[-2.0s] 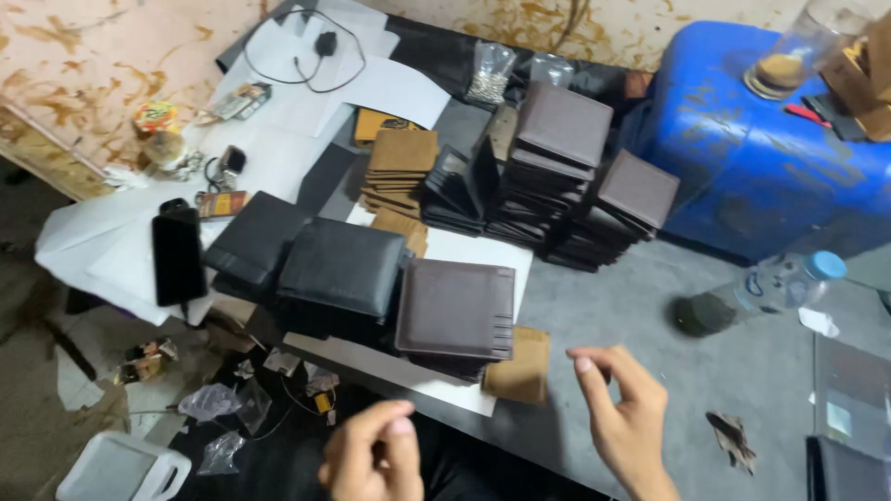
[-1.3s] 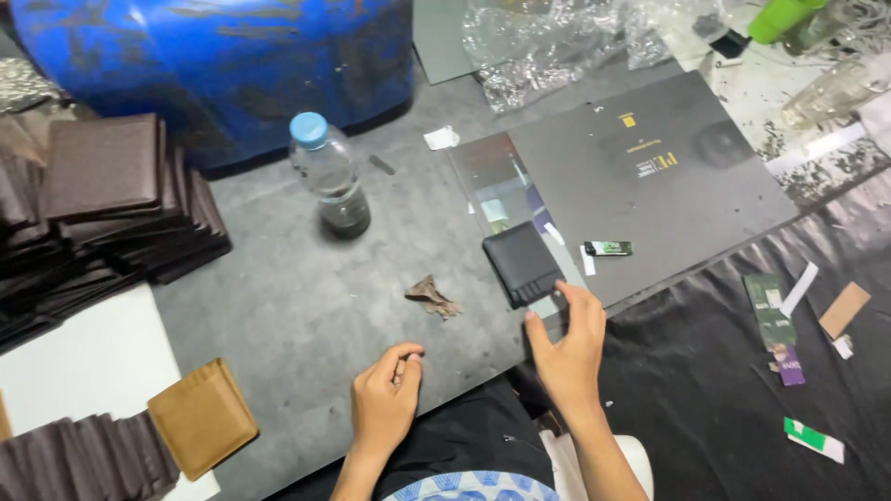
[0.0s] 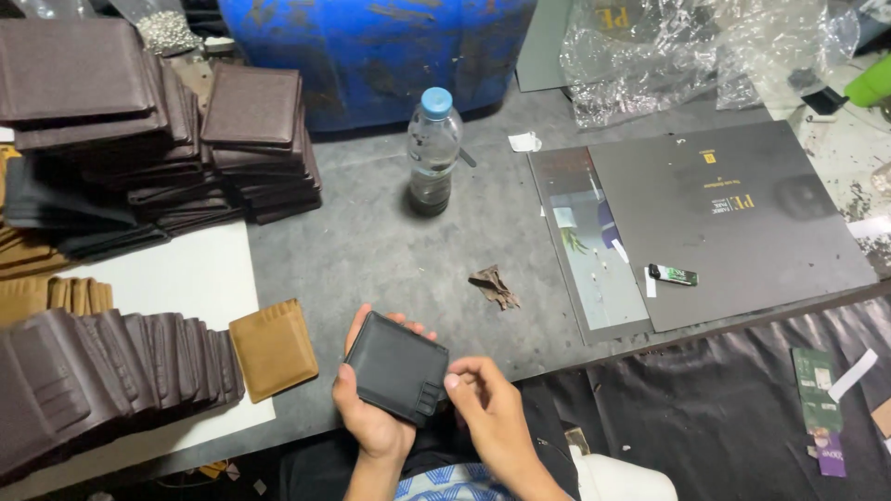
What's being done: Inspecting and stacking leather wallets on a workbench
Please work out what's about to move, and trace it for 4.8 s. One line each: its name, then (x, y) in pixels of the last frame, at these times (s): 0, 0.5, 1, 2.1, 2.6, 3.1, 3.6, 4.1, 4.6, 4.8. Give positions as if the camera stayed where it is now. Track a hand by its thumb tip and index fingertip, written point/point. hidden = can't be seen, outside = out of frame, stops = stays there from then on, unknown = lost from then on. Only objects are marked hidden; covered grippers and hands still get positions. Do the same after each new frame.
black leather bifold wallet: (397, 367) (396, 377) (423, 358) (388, 358) (346, 349) (387, 364) (398, 373) (408, 363) (415, 362) (398, 363)
black card holder insert: hidden hidden hidden (436, 386) (431, 326) stops
small brown rag: (494, 288) (494, 288) (494, 288) (494, 288) (494, 288) (492, 290) (421, 355) (384, 388) (397, 365) (381, 404)
left hand: (343, 368)/(369, 309) (326, 361)/(375, 328) (385, 357)/(411, 309) (350, 351)/(364, 315) (308, 341)/(321, 305) (320, 351)/(377, 305) (346, 361)/(392, 318) (355, 363)/(421, 320) (378, 360)/(430, 318) (344, 349)/(400, 308)
right hand: (450, 379)/(448, 377) (433, 388)/(455, 415) (453, 382)/(455, 406) (450, 379)/(462, 410) (475, 348)/(496, 379) (491, 293)/(480, 280) (441, 364)/(421, 344) (408, 389)/(388, 377) (415, 380)/(393, 364) (406, 411)/(382, 401)

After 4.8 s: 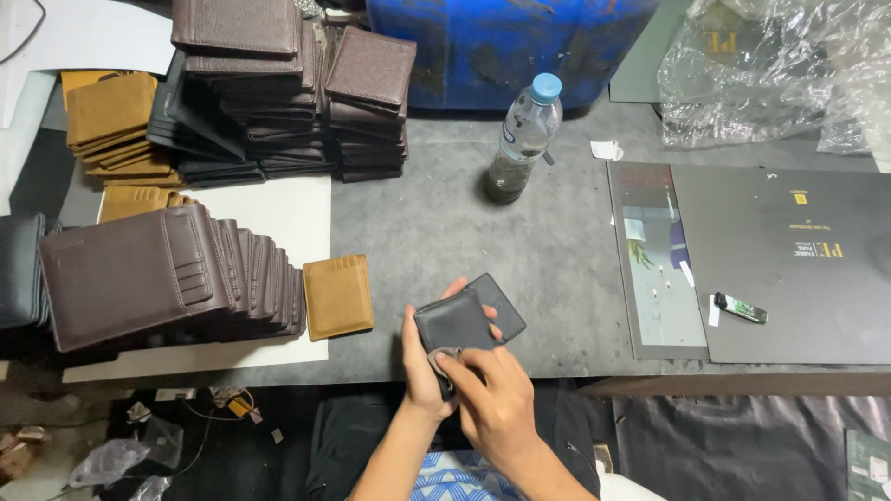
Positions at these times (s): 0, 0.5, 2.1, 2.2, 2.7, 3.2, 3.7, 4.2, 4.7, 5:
black leather bifold wallet: (454, 331) (440, 329) (436, 302) (435, 301) (432, 304) (431, 303) (440, 307) (430, 304) (444, 317) (436, 326)
small brown rag: (440, 360) (492, 348) (586, 102) (640, 134) (578, 297) (635, 210) (536, 66) (554, 227) (472, 308) (463, 322)
plastic bottle with blue cap: (523, 139) (523, 139) (533, 153) (555, 162) (510, 273) (514, 215) (524, 131) (535, 136) stops
left hand: (409, 306)/(466, 280) (387, 305)/(436, 273) (398, 292)/(420, 283) (397, 288)/(420, 280) (395, 285)/(419, 281) (392, 288)/(416, 281) (395, 287)/(423, 279) (377, 284)/(405, 265) (393, 297)/(436, 270) (387, 307)/(426, 281)
right hand: (463, 371)/(442, 357) (508, 355)/(492, 336) (576, 109)/(591, 92) (625, 125)/(643, 110) (585, 267)/(579, 268) (620, 199)/(630, 194) (546, 97)/(538, 63) (564, 227)/(551, 212) (490, 327)/(477, 303) (495, 337)/(467, 315)

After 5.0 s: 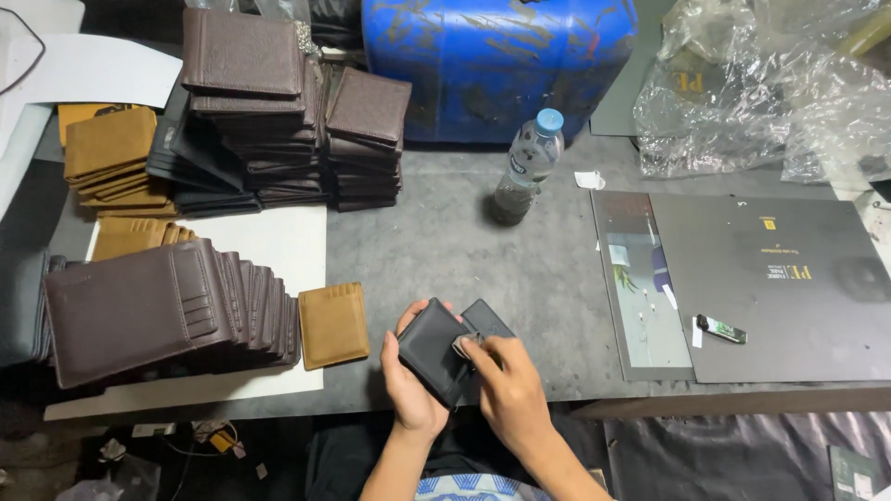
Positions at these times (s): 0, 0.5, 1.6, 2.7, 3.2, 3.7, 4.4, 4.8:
black leather bifold wallet: (436, 351) (441, 352) (451, 356) (425, 357) (457, 384) (433, 366) (424, 359) (424, 360)
small brown rag: (462, 347) (446, 369) (422, 370) (459, 378) (464, 346) (470, 352) (426, 415) (441, 398)
left hand: (388, 333)/(426, 307) (396, 339)/(431, 314) (404, 346)/(448, 315) (355, 326)/(421, 301) (422, 332)/(477, 321) (373, 340)/(426, 315) (358, 336)/(405, 312) (366, 334)/(409, 311)
right hand: (494, 361)/(467, 340) (457, 397)/(441, 369) (422, 399)/(421, 373) (483, 398)/(456, 380) (486, 360)/(469, 338) (489, 371)/(478, 347) (443, 437)/(426, 414) (449, 423)/(440, 398)

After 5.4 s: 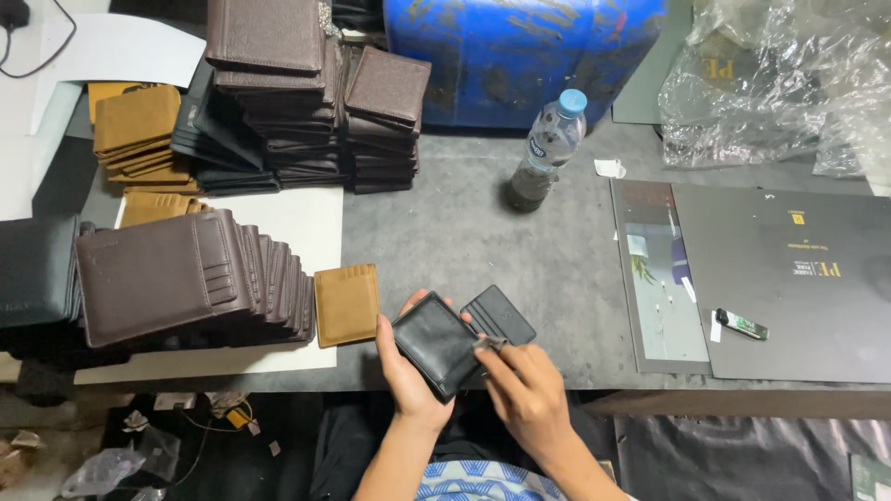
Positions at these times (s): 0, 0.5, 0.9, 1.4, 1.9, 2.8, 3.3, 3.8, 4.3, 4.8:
black leather bifold wallet: (437, 345) (435, 344) (429, 342) (427, 341) (431, 345) (484, 335) (456, 338) (442, 345) (457, 343) (451, 347)
small brown rag: (490, 344) (488, 340) (528, 329) (446, 383) (479, 330) (477, 364) (483, 350) (469, 341) (461, 347) (452, 341)
left hand: (383, 315)/(425, 296) (381, 316)/(421, 297) (368, 315)/(411, 293) (368, 327)/(401, 297) (372, 329)/(409, 297) (454, 303)/(478, 298) (414, 325)/(438, 304) (400, 333)/(427, 307) (421, 338)/(445, 311) (410, 345)/(441, 309)
right hand: (489, 367)/(482, 350) (494, 359)/(479, 347) (536, 338)/(535, 313) (456, 403)/(444, 381) (495, 347)/(482, 330) (494, 381)/(483, 359) (491, 383)/(484, 348) (487, 368)/(470, 340) (473, 381)/(461, 346) (471, 365)/(453, 341)

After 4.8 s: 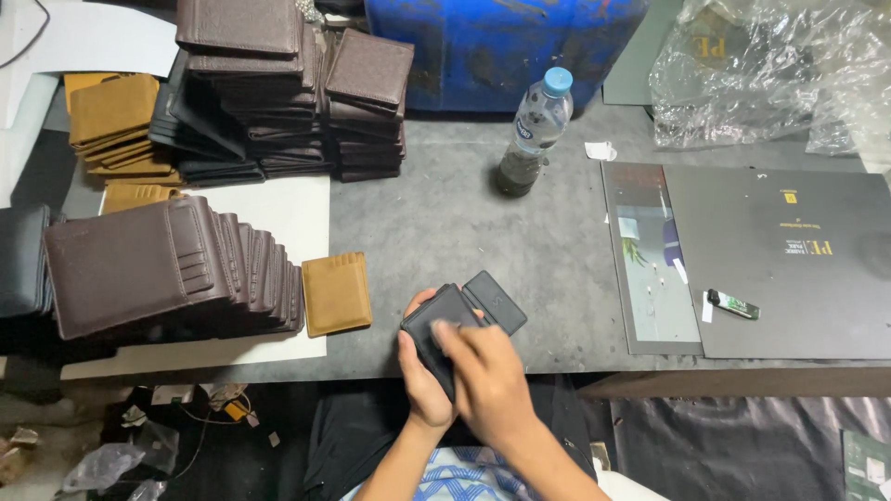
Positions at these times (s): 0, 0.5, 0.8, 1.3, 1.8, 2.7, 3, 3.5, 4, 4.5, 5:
black leather bifold wallet: (441, 334) (446, 345) (441, 343) (448, 329) (427, 325) (429, 338) (425, 329) (434, 332) (458, 313) (480, 300) (501, 314)
small brown rag: (441, 327) (461, 297) (458, 289) (426, 316) (440, 369) (461, 316) (470, 343) (496, 333) (502, 333) (509, 338) (525, 322)
left hand: (400, 332)/(431, 296) (419, 332)/(449, 299) (405, 328)/(440, 293) (414, 314)/(450, 282) (366, 302)/(416, 276) (381, 307)/(425, 284) (375, 311)/(407, 285) (378, 316)/(418, 283) (434, 304)/(431, 277) (469, 310)/(436, 266) (472, 327)/(463, 302)
right hand: (460, 351)/(442, 328) (474, 335)/(458, 304) (471, 309)/(458, 284) (438, 341)/(424, 314) (461, 388)/(442, 366) (474, 333)/(458, 312) (481, 372)/(463, 342) (497, 342)/(491, 315) (503, 348)/(499, 327) (508, 342)/(502, 325) (525, 330)/(523, 315)

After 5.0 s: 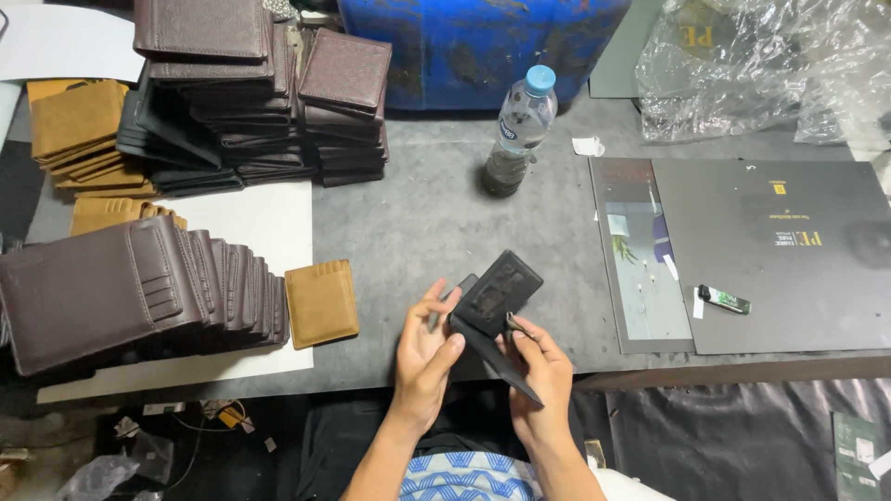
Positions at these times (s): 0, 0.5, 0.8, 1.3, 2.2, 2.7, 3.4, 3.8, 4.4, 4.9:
black leather bifold wallet: (490, 320) (474, 337) (456, 300) (479, 285) (465, 295) (473, 297) (477, 311) (478, 311) (466, 298) (467, 297)
small brown rag: (515, 326) (506, 317) (525, 303) (502, 322) (466, 271) (471, 321) (478, 290) (478, 326) (524, 283) (478, 297)
left hand: (459, 338)/(449, 311) (462, 327)/(451, 325) (436, 300)/(427, 299) (454, 296)/(441, 297) (438, 300)/(443, 320) (432, 301)/(438, 330) (439, 314)/(439, 322) (436, 314)/(438, 320) (429, 314)/(431, 309) (432, 314)/(432, 309)
right hand: (515, 335)/(513, 319) (508, 326)/(498, 309) (528, 312)/(524, 297) (510, 330)/(500, 314) (475, 284)/(468, 272) (486, 338)/(471, 324) (484, 313)/(477, 286) (493, 351)/(476, 324) (531, 307)/(524, 280) (481, 331)/(477, 294)

